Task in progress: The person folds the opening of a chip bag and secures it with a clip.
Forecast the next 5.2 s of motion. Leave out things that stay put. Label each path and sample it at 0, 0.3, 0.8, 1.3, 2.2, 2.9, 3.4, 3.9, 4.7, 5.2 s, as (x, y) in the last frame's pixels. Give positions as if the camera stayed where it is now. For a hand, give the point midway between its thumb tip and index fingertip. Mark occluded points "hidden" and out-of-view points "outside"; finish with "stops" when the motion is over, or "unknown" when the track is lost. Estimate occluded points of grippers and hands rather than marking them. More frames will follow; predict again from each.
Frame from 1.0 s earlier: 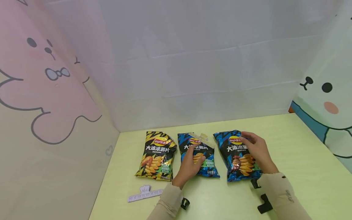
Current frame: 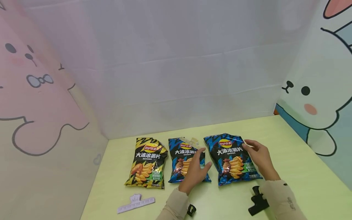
left hand: (207, 154) (215, 153) (217, 154) (216, 155) (218, 156) (218, 156) (217, 156) (216, 155) (213, 155) unknown
right hand: (244, 142) (245, 144) (247, 147) (243, 149) (241, 150) (242, 150) (243, 150) (243, 149) (241, 149) (240, 148)

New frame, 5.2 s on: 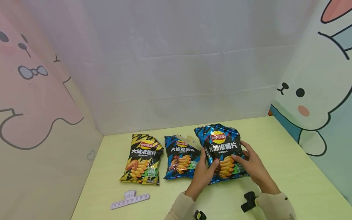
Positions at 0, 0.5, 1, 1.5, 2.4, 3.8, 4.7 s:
blue Lay's chip bag: (222, 153) (219, 151) (217, 150) (213, 151) (201, 158) (192, 166) (192, 170)
right hand: (235, 147) (234, 146) (232, 146) (228, 147) (216, 154) (207, 161) (206, 165)

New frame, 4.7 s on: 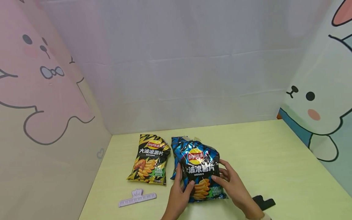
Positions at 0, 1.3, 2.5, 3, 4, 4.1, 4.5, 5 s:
left hand: (185, 170) (182, 173) (195, 147) stops
right hand: (213, 167) (211, 168) (212, 168) (215, 157) (216, 157) (216, 157) (217, 156) (213, 157)

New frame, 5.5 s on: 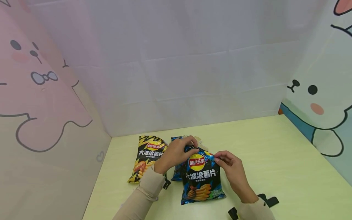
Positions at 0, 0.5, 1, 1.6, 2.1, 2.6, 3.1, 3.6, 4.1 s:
black bag clip: (268, 200) (268, 200) (268, 200) (268, 200) (268, 200) (268, 200) (268, 200) (257, 202) (252, 191)
right hand: (214, 156) (214, 156) (213, 159) (215, 159) (228, 157) (243, 174) (255, 192) (261, 199) (257, 192)

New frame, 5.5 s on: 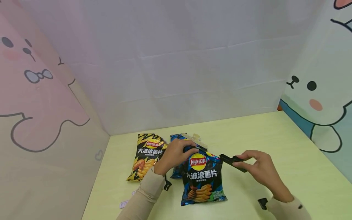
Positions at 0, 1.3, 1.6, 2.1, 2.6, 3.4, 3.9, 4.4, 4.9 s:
blue Lay's chip bag: (202, 175) (204, 178) (204, 177) (204, 177) (206, 178) (216, 172) (221, 169) (226, 164) (230, 155)
black bag clip: (234, 162) (211, 155) (208, 154) (210, 153) (212, 153) (226, 147) (232, 143) (237, 138) (243, 130)
left hand: (197, 150) (196, 149) (196, 147) (197, 148) (196, 148) (197, 163) (203, 165) (209, 170) (213, 170)
right hand: (233, 162) (211, 155) (209, 154) (211, 153) (213, 153) (226, 147) (231, 142) (235, 136) (242, 128)

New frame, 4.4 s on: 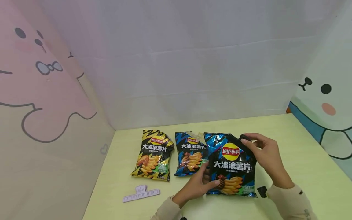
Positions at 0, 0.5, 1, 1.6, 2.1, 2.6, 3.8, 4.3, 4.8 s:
blue Lay's chip bag: (232, 166) (236, 157) (239, 150) (240, 148) (240, 148) (240, 149) stops
black bag clip: (246, 139) (252, 131) (251, 125) (248, 125) (247, 126) (245, 128) hidden hidden (241, 134)
left hand: (214, 170) (217, 170) (221, 168) (223, 166) (225, 166) (226, 167) (204, 155) (180, 147) (159, 146)
right hand: (242, 137) (250, 129) (250, 123) (246, 122) (244, 123) (242, 126) (236, 128) (224, 127) (207, 129)

